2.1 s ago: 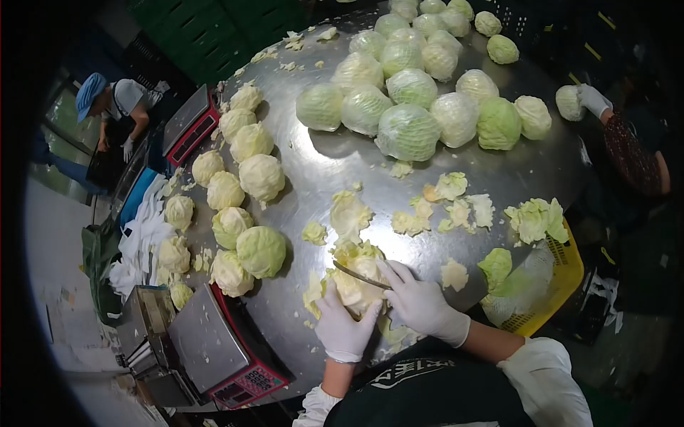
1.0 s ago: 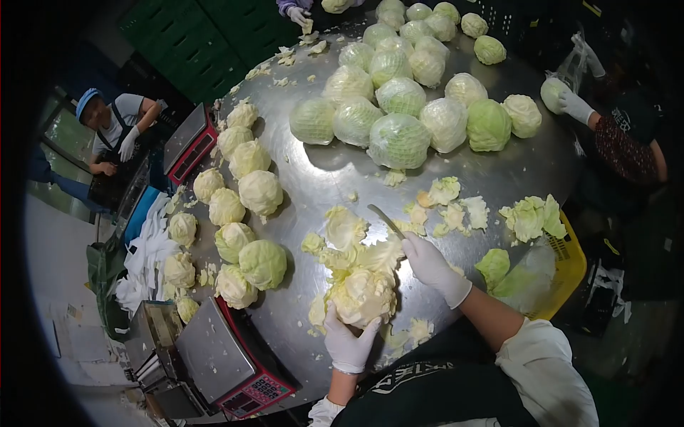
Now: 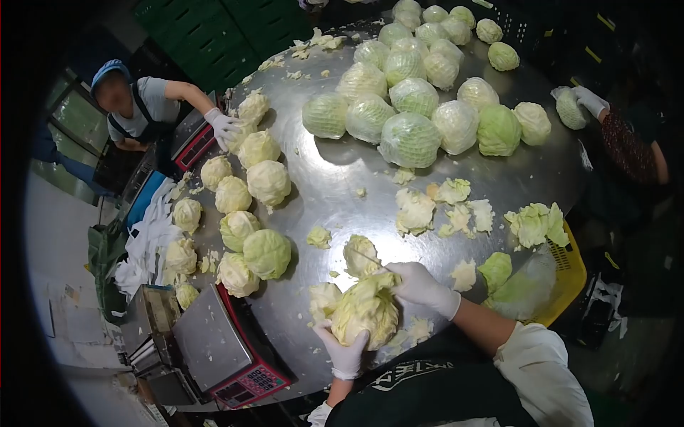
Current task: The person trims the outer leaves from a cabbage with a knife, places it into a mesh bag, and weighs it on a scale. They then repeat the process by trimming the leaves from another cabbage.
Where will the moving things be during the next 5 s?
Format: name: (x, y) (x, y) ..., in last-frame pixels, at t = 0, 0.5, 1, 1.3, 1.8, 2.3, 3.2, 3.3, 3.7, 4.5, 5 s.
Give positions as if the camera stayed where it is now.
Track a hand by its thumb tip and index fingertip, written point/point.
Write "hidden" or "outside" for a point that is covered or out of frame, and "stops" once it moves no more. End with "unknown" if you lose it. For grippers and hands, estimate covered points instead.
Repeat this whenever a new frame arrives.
curved trimming knife: (374, 263) (372, 276) (369, 290) (413, 237) (413, 251) (356, 292) (407, 312) (406, 326) (373, 214) (549, 249) (520, 227)
pale yellow cabbage: (364, 315) (363, 334) (345, 315) (337, 309) (356, 304) (358, 297) (214, 241) (212, 249) stops
pile of pale cabbage leaves: (417, 211) (427, 222) (432, 220) (432, 220) (432, 220) (432, 220) (432, 220) (432, 220) (434, 225) (510, 303) (500, 302)
small clump of light green leaves: (537, 225) (537, 225) (537, 225) (537, 225) (537, 225) (537, 225) (537, 225) (537, 225) (537, 225) (548, 245) hidden
left hand: (367, 330)/(333, 320) (369, 358)/(330, 327) (329, 323)/(323, 302) (302, 314)/(333, 295) (321, 303)/(352, 288) (329, 301)/(352, 286) (213, 245)/(191, 261) (239, 248)/(196, 258) (397, 332)/(379, 299) (469, 284)/(463, 252) (422, 206)/(416, 184)
right hand: (385, 284)/(379, 273) (467, 212)/(472, 199) (382, 323)/(380, 305) (411, 284)/(414, 261) (409, 303)/(402, 287) (370, 313)/(372, 292) (410, 351)/(404, 343) (411, 353)/(402, 338) (403, 232)/(398, 215) (546, 266)/(550, 247) (515, 256)/(515, 240)

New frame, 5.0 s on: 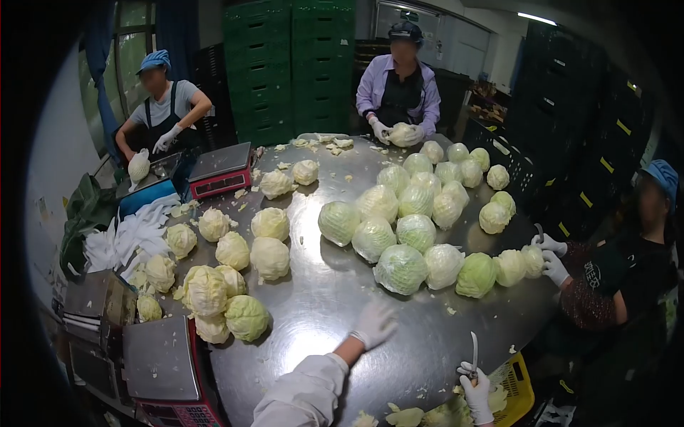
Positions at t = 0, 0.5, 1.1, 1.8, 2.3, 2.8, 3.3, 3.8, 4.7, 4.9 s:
curved trimming knife: (474, 357) (469, 379) (473, 374) (485, 366) (490, 358) (460, 340) (372, 385) (358, 375) (364, 362) (372, 376)
light green cabbage: (401, 269) (401, 269) (401, 269) (401, 269) (406, 270) (405, 339) (332, 387) (335, 383) (341, 383) (330, 384)
white foam net wrapper: (401, 269) (401, 269) (401, 269) (401, 269) (406, 270) (405, 339) (335, 388) (335, 383) (341, 383) (334, 384)
pile of pale cabbage leaves: (444, 413) (444, 413) (444, 413) (459, 413) (475, 404) stops
left hand: (397, 326)/(397, 307) (270, 365)/(248, 348) outside/(261, 403) (455, 426)/(466, 408) (431, 284)/(423, 259) (417, 368)/(413, 322) (354, 406)/(328, 369) (353, 394)/(330, 367) (357, 394)/(340, 364) (344, 395)/(321, 361)
right hand: (465, 378)/(468, 366) (467, 375)/(469, 365) (470, 374)/(471, 366) (474, 375)/(474, 368) (473, 375)/(473, 370) (445, 360)/(446, 351) (382, 407)/(382, 395) (378, 399)/(385, 394) (377, 389)/(380, 384) (379, 391)/(382, 387)

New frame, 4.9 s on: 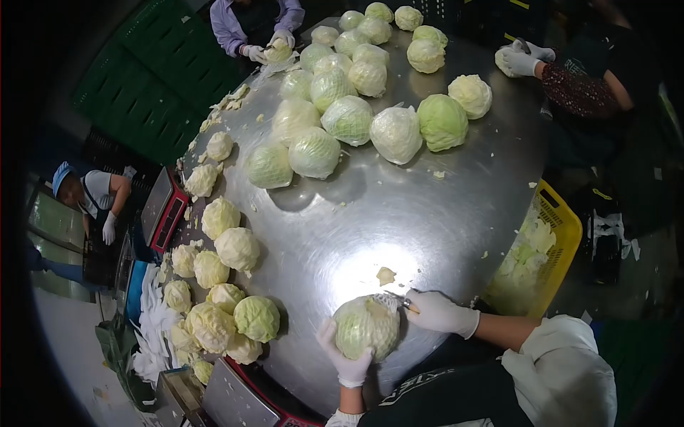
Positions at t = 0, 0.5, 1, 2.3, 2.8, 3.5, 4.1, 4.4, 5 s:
curved trimming knife: (398, 298) (395, 316) (365, 267) (336, 321) (341, 318) (359, 319) (378, 319) (373, 323) (375, 331)
light green cabbage: (366, 329) (373, 334) (382, 322) (362, 359) (340, 393) (368, 375) (387, 346) (378, 345) (378, 337)
white foam net wrapper: (370, 327) (377, 333) (394, 319) (381, 353) (373, 353) (505, 270) hidden hidden hidden
left hand: (376, 343)/(332, 321) (383, 346)/(335, 322) (391, 329)/(356, 311) (373, 370)/(336, 358) (330, 421)/(307, 395) (321, 387)/(349, 371) (403, 366)/(342, 340) (384, 356)/(343, 344) (382, 339)/(347, 334)
right hand: (414, 310)/(415, 303) (385, 341)/(377, 305) (384, 283)/(386, 278) (352, 335)/(361, 326) (361, 324)/(369, 316) (552, 252)/(568, 205) (393, 333)/(382, 315) (399, 336)/(387, 312) (404, 334)/(387, 305)

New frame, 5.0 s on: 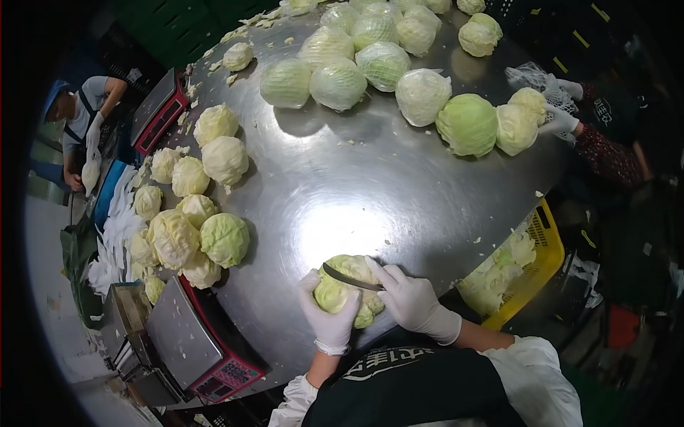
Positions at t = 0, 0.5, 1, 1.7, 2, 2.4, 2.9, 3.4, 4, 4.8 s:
curved trimming knife: (354, 281) (356, 208) (331, 314) (358, 240) (376, 231) (336, 285) (383, 237) (349, 304) (352, 255) (353, 256)
light green cabbage: (348, 290) (346, 298) (335, 304) (330, 308) (294, 315) (319, 313) (317, 312) (336, 311) (351, 321) (314, 334)
pile of green cabbage leaves: hidden (352, 232) (354, 252) (358, 262) (360, 263) (370, 252) (369, 257) (368, 253) (368, 253) (380, 206)
left hand: (357, 293)/(321, 277) (348, 305)/(313, 283) (331, 319)/(303, 305) (315, 327)/(297, 302) (272, 328)/(270, 303) (324, 341)/(284, 307) (326, 337)/(283, 303) (361, 328)/(318, 307) (374, 334)/(344, 321) (334, 351)/(290, 352)
right hand: (383, 292)/(374, 256) (380, 222)/(378, 218) (364, 320)/(349, 273) (375, 261)/(371, 255) (392, 249)/(390, 238) (349, 323)/(338, 277) (394, 268)/(393, 231) (384, 321)/(368, 294) (376, 271)/(360, 254) (360, 268)/(372, 215)

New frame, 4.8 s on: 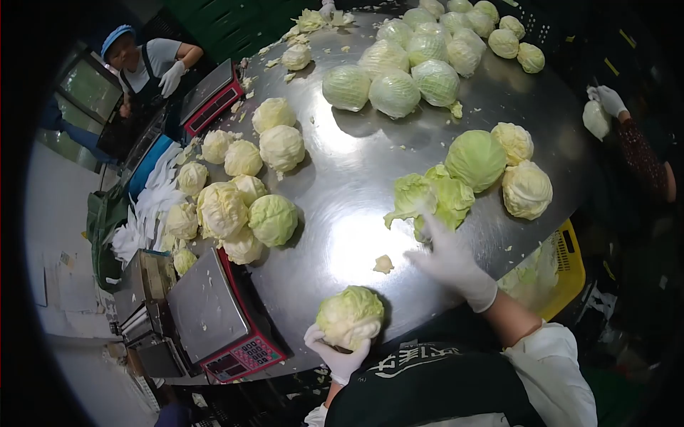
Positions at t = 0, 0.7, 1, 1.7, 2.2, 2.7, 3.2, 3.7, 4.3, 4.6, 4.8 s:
curved trimming knife: (400, 245) (400, 246) (357, 287) (381, 260) (372, 294) (410, 272) (391, 299) (387, 298) (393, 279) stops
light green cabbage: (351, 317) (331, 329) (335, 320) (363, 295) (356, 305) (364, 324) (369, 323) (382, 301) (395, 293) stops
left hand: (367, 337)/(323, 332) (330, 354)/(305, 331) (321, 338)/(318, 311) (365, 329)/(330, 282) (367, 327)/(326, 291) (378, 355)/(329, 305) (385, 351)/(341, 307) (404, 321)/(357, 288) (417, 308)/(376, 277) (417, 321)/(378, 289) (419, 317)/(379, 286)
right hand: (408, 254)/(424, 207) (419, 269)/(416, 248) (370, 323)/(365, 283) (391, 293)/(388, 273) (392, 304)/(384, 288) (400, 285)/(398, 250) (402, 334)/(391, 294) (417, 316)/(411, 284) (425, 297)/(416, 267) (441, 246)/(439, 219) (428, 294)/(428, 257)

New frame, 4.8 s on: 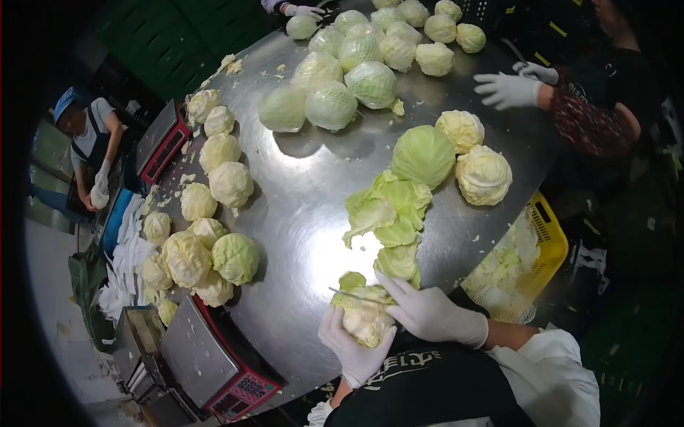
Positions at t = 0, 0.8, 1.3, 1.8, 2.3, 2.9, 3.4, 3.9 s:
curved trimming knife: (359, 298) (363, 247) (348, 309) (414, 248) (326, 329) hidden hidden hidden
light green cabbage: (366, 315) (363, 326) (351, 321) (332, 332) (326, 344) (341, 324) (346, 312) (333, 319)
left hand: (392, 329)/(343, 309) (389, 339)/(341, 321) (379, 328)/(324, 316) (343, 354)/(301, 329) (351, 359)/(305, 335) (365, 352)/(321, 313) (368, 345)/(328, 300) (334, 338)/(293, 310)
right hand: (393, 308)/(385, 271) (383, 258)/(387, 255) (379, 319)/(370, 286) (420, 260)/(412, 269) (355, 362)/(328, 318) (384, 316)/(370, 263) (377, 309)/(364, 279) (410, 258)/(411, 238)

